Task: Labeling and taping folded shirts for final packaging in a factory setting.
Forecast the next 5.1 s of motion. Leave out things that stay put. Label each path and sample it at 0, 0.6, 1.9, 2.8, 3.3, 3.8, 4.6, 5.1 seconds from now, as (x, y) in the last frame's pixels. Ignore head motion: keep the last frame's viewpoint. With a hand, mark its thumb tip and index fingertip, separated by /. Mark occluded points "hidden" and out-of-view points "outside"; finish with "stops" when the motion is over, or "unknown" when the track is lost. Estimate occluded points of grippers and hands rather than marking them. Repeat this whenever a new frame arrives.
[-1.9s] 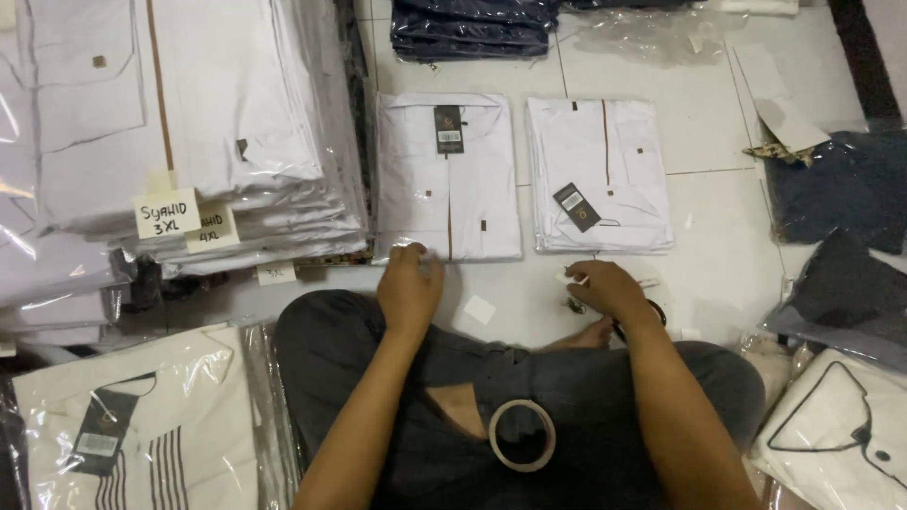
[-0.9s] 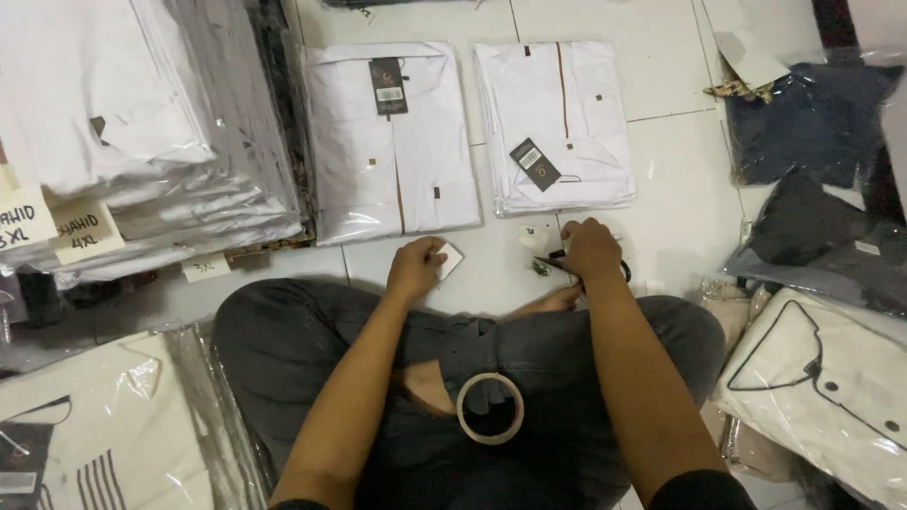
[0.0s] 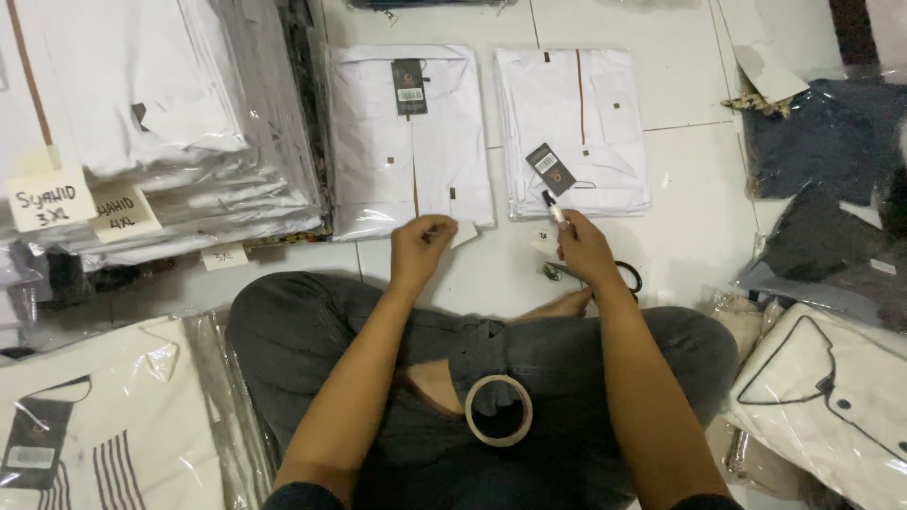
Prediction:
small white paper label: (462, 232) hidden (450, 188) (441, 194) (442, 195) (439, 194) (441, 196) (447, 195)
white marker pen: (558, 214) (506, 222) (512, 181) (486, 185) (487, 185) (482, 187) (485, 191) (497, 185)
black marker cap: (547, 198) (500, 180) (437, 191) (432, 196) stops
left hand: (453, 232)/(453, 226) (463, 216)/(459, 178) (443, 206)/(438, 183) (445, 210)/(438, 191) stops
right hand: (563, 228)/(558, 218) (516, 270)/(499, 192) (490, 176)/(484, 169) (459, 197)/(462, 198) (459, 192)/(468, 200) (453, 193)/(464, 201) (461, 199)/(467, 206) (469, 189)/(474, 198)

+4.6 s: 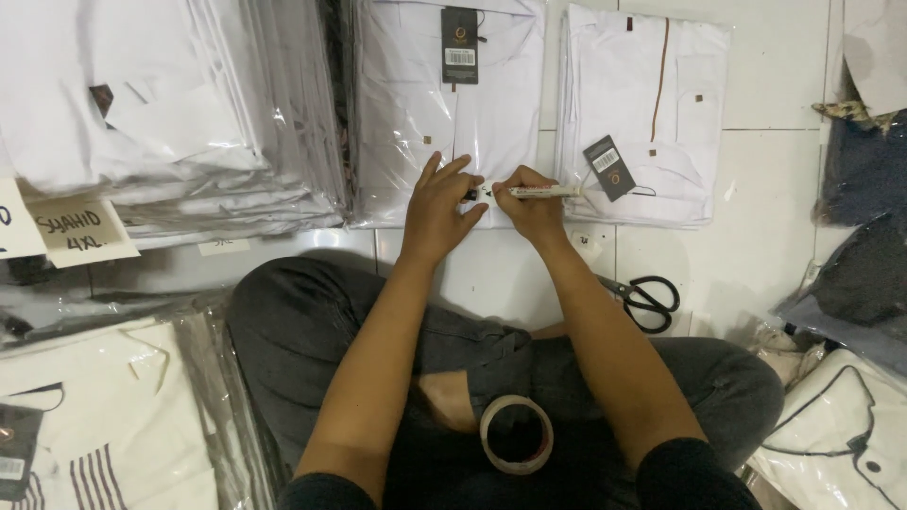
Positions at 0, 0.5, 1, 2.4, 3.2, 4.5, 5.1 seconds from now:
white marker pen: (536, 191) (553, 189) (535, 180) (528, 178) (541, 179) (533, 182) (555, 181)
right hand: (501, 189)/(506, 197) (514, 180)/(517, 191) (496, 178)/(506, 191) (491, 175)/(506, 193) (505, 173)/(514, 192) (497, 176)/(511, 195) (517, 171)/(524, 191)

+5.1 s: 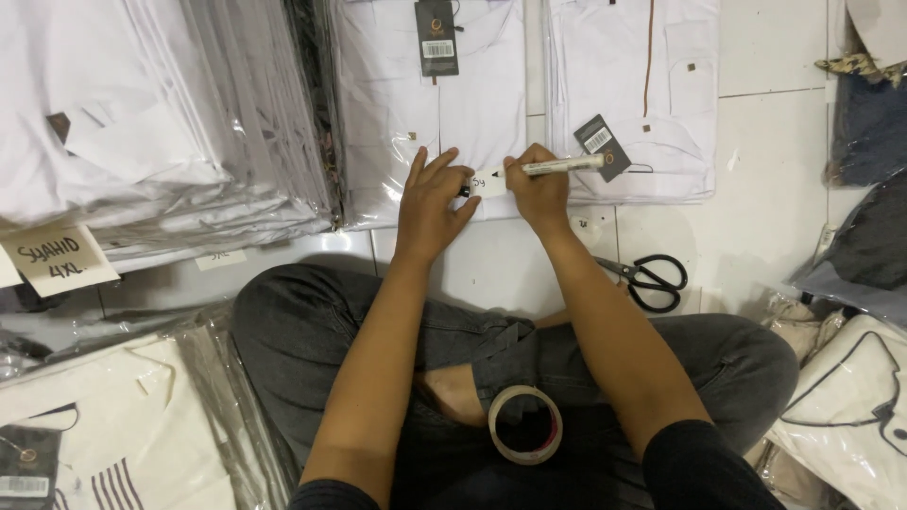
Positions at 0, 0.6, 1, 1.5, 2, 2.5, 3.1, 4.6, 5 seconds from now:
white marker pen: (550, 167) (535, 169) (531, 169) (528, 171) (529, 172) (535, 171) (547, 170) (536, 172) (536, 172)
right hand: (510, 161)/(519, 180) (495, 164)/(507, 183) (492, 165)/(504, 182) (490, 168)/(504, 184) (492, 167)/(506, 183) (496, 168)/(508, 183) (507, 164)/(516, 179) (502, 168)/(513, 184) (498, 167)/(510, 184)

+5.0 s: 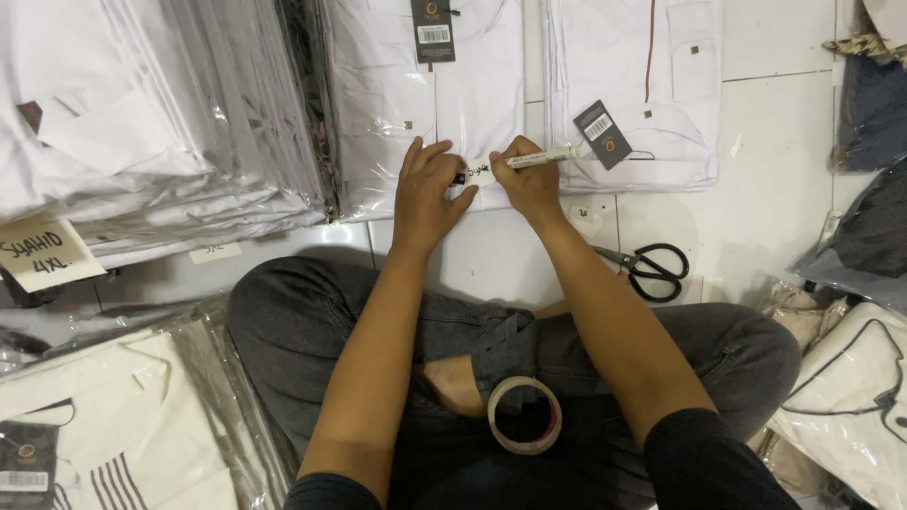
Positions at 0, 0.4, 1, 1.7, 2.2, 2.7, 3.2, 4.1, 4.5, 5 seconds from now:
white marker pen: (531, 160) (551, 157) (536, 158) (552, 157) (536, 158) (548, 156) (542, 154) (569, 151) (628, 181) (543, 180)
right hand: (493, 156)/(506, 173) (510, 152)/(518, 166) (497, 154)/(510, 171) (512, 150)/(519, 166) (500, 154)/(513, 169) (508, 154)/(520, 169) (502, 150)/(513, 168) (530, 141)/(535, 160) (583, 163)/(584, 186) (500, 172)/(506, 167)

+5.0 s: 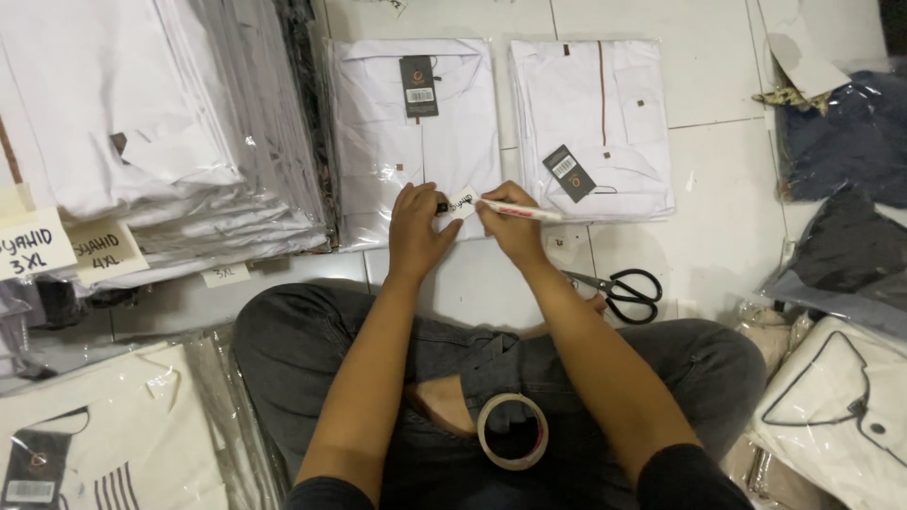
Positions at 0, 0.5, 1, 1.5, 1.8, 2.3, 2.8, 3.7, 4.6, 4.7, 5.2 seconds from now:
white marker pen: (516, 210) (511, 210) (507, 211) (504, 209) (510, 207) (506, 195) (496, 198) (497, 198) stops

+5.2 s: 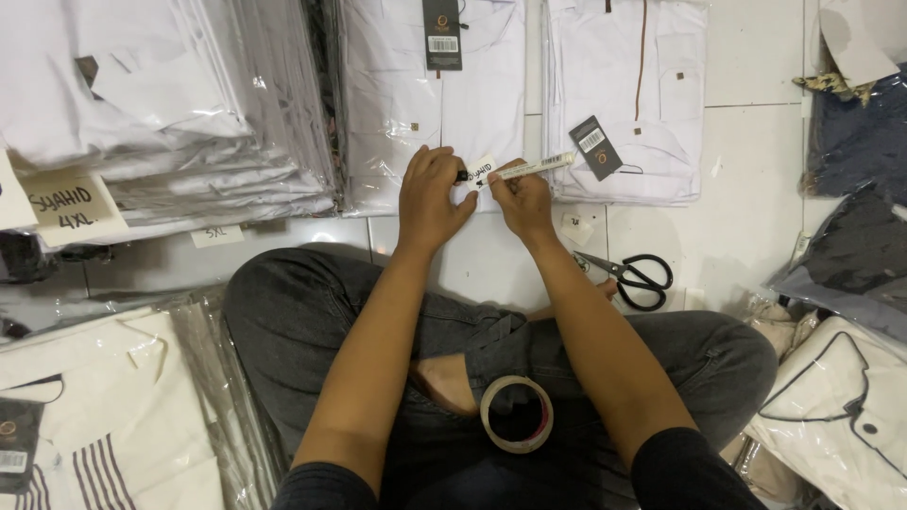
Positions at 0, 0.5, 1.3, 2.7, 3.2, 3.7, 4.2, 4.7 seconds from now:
left hand: (473, 197)/(458, 185) (473, 197)/(459, 186) (472, 197)/(458, 185) (477, 196)/(478, 167) (477, 196)/(474, 182) (478, 196)/(471, 187) (478, 195)/(469, 191) (476, 197)/(476, 174)

